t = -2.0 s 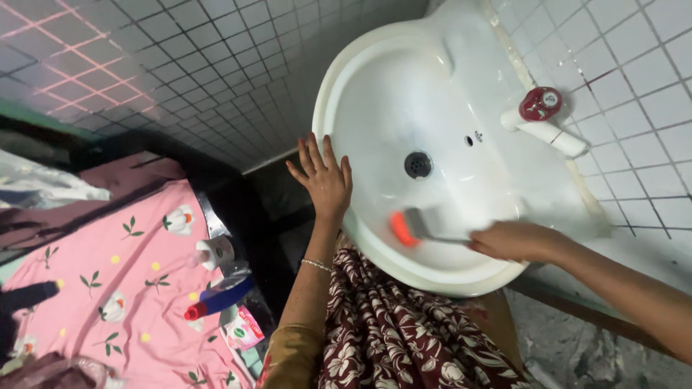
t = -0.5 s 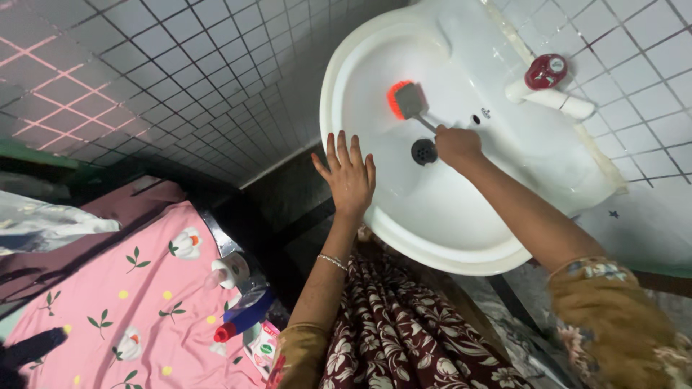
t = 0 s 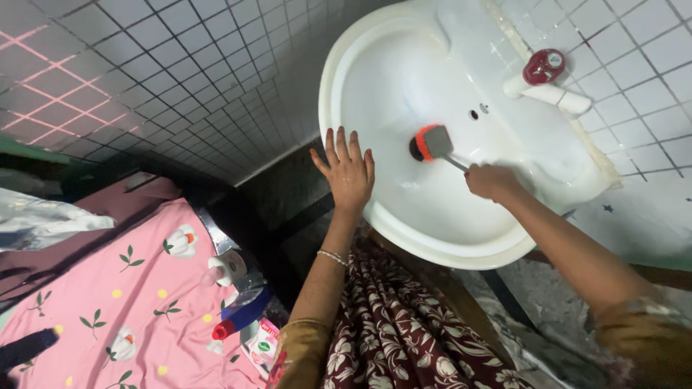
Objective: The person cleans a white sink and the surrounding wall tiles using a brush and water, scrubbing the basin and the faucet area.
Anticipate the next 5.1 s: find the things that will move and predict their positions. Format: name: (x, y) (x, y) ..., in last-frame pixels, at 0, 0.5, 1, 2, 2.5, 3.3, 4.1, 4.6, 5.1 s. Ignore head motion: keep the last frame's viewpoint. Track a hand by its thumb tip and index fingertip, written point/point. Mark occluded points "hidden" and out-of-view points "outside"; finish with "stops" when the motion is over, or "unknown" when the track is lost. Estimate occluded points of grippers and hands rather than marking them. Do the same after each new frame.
scrub brush with green handle and orange bristles: (457, 164) (405, 174) (492, 103) (436, 111) (424, 84) (430, 167) (463, 195) (437, 171) (446, 169)
left hand: (368, 151)/(353, 134) (366, 154)/(351, 135) (367, 148)/(352, 132) (366, 146)/(351, 131) (366, 148)/(350, 133) (366, 149)/(352, 135) (477, 187)/(472, 190) (428, 168)/(438, 169) (444, 169)/(450, 173)
right hand: (469, 172)/(477, 176) (416, 181)/(422, 192) (520, 124)/(528, 123) (448, 119)/(458, 128) (437, 100)/(448, 117) (441, 172)/(455, 181) (480, 173)/(474, 169) (553, 120)/(551, 110) (553, 125)/(552, 132)

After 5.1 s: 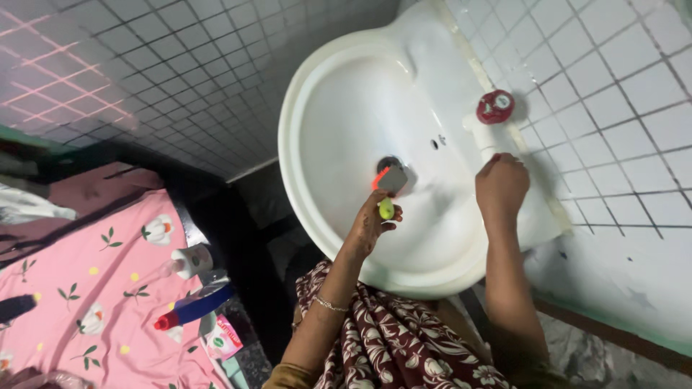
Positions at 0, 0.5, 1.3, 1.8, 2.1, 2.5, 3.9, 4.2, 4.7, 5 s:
scrub brush with green handle and orange bristles: (387, 194) (385, 189) (401, 141) (399, 138) (380, 152) (375, 154) (371, 165) (378, 140) (382, 139) (375, 149)
white swivel faucet with red knob: (487, 131) (452, 118) (455, 122) stops
left hand: (383, 194)/(393, 198) (383, 190)/(394, 195) (413, 150)/(407, 142) (411, 132)/(408, 131) (388, 143)/(388, 148) (384, 147)/(381, 155) (380, 160)/(378, 167) (386, 140)/(388, 140) (391, 138)/(392, 147) (387, 147)/(388, 156)
right hand: (496, 159)/(497, 166) (404, 151)/(408, 154) (475, 117)/(468, 115) (432, 170)/(425, 170) (410, 135)/(406, 140) (449, 140)/(439, 139) (410, 133)/(401, 140) (407, 141)/(402, 139) (409, 144)/(401, 144) (415, 140)/(407, 145)

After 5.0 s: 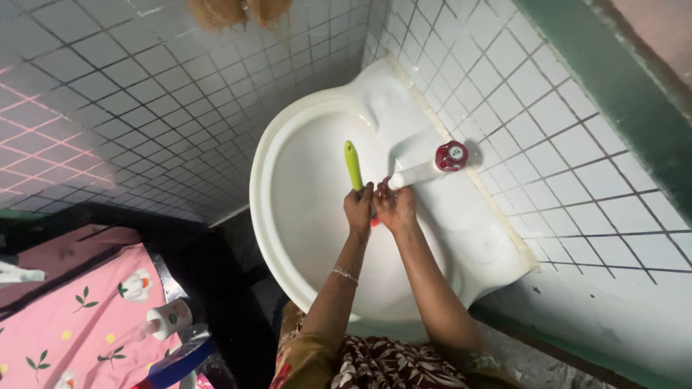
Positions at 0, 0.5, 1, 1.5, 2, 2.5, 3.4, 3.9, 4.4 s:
scrub brush with green handle and orange bristles: (359, 188) (367, 195) (374, 197) (373, 199) (372, 202) (365, 208) (369, 211) (363, 212) (355, 240)
left hand: (370, 186)/(372, 194) (382, 182)/(375, 178) (385, 196)/(377, 178) (382, 197)/(377, 183) (388, 198)/(382, 194) (376, 204)/(369, 201) (378, 209)/(373, 207) (368, 209)/(367, 209) (362, 239)/(360, 234)
right hand: (397, 177)/(389, 183) (542, 119)/(530, 96) (404, 172)/(400, 172) (405, 189)/(403, 193) (529, 76)/(517, 55) (407, 172)/(400, 170) (500, 234)/(491, 221) (500, 248)/(499, 243) (413, 173)/(407, 174)

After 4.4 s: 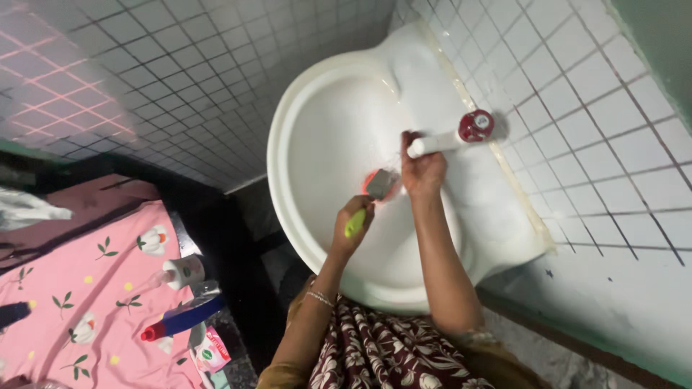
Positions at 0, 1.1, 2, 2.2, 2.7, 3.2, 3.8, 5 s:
scrub brush with green handle and orange bristles: (365, 206) (342, 183) (341, 173) (339, 177) stops
left hand: (373, 206)/(372, 201) (342, 197)/(324, 166) (339, 193)/(325, 168) (338, 196)/(324, 171) (338, 194)/(324, 172) (339, 194)/(324, 171) (339, 196)/(326, 175) (339, 195)/(326, 177)
right hand: (431, 143)/(424, 144) (465, 46)/(457, 44) (390, 40)/(407, 14) (391, 54)/(409, 33) (393, 45)/(409, 26) (384, 40)/(402, 14) (392, 113)/(388, 104) outside/(520, 6)

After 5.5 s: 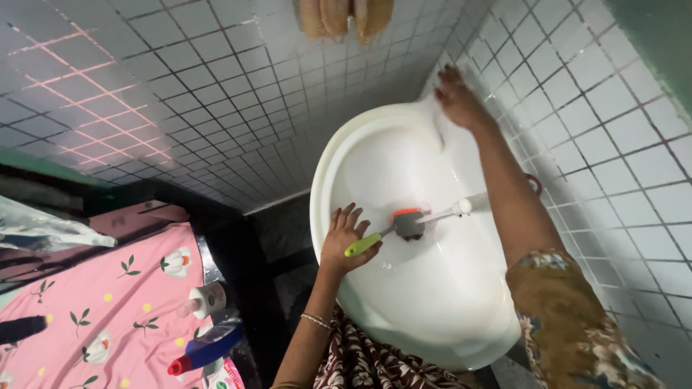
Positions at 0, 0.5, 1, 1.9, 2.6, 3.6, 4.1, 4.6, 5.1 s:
left hand: (379, 246)/(368, 223) (380, 246)/(369, 224) (379, 249)/(370, 228) (414, 211)/(435, 204) (556, 118)/(545, 83) (340, 223)/(329, 207) (360, 240)/(353, 220) (427, 198)/(439, 195) (539, 234)/(548, 225)
right hand: (436, 90)/(440, 72) (402, 225)/(399, 223) (437, 191)/(434, 195) (445, 215)/(437, 209) (596, 126)/(600, 101) (427, 123)/(443, 101) (450, 207)/(445, 200) (449, 214)/(441, 207) (542, 228)/(533, 218)

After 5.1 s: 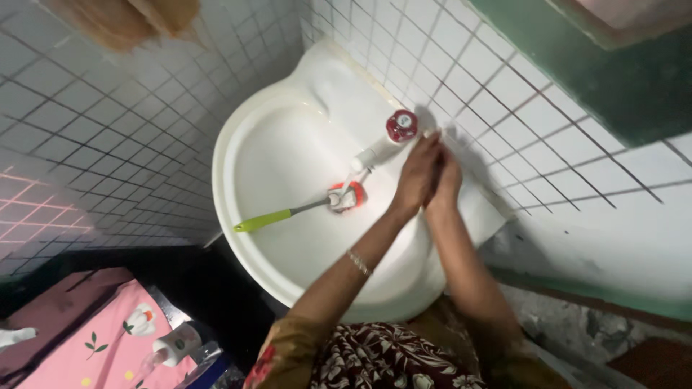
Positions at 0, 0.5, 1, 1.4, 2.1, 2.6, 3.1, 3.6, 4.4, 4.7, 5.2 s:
left hand: (431, 158)/(438, 145) (339, 219)/(341, 210) (272, 246)/(266, 226) (280, 249)/(265, 226) (273, 244)/(267, 221) (264, 237)/(258, 218) (263, 233)/(258, 217) (233, 187)/(217, 159) (256, 240)/(226, 221) (273, 260)/(240, 243) (311, 292)/(275, 283)
right hand: (444, 150)/(432, 144) (389, 244)/(388, 208) (412, 181)/(414, 150) (353, 162)/(346, 165) (355, 143)/(342, 141) (366, 162)/(355, 163) (262, 159)/(255, 158) (300, 155)/(293, 153) (297, 204)/(292, 210) (355, 166)/(346, 171) (326, 305)/(341, 311)

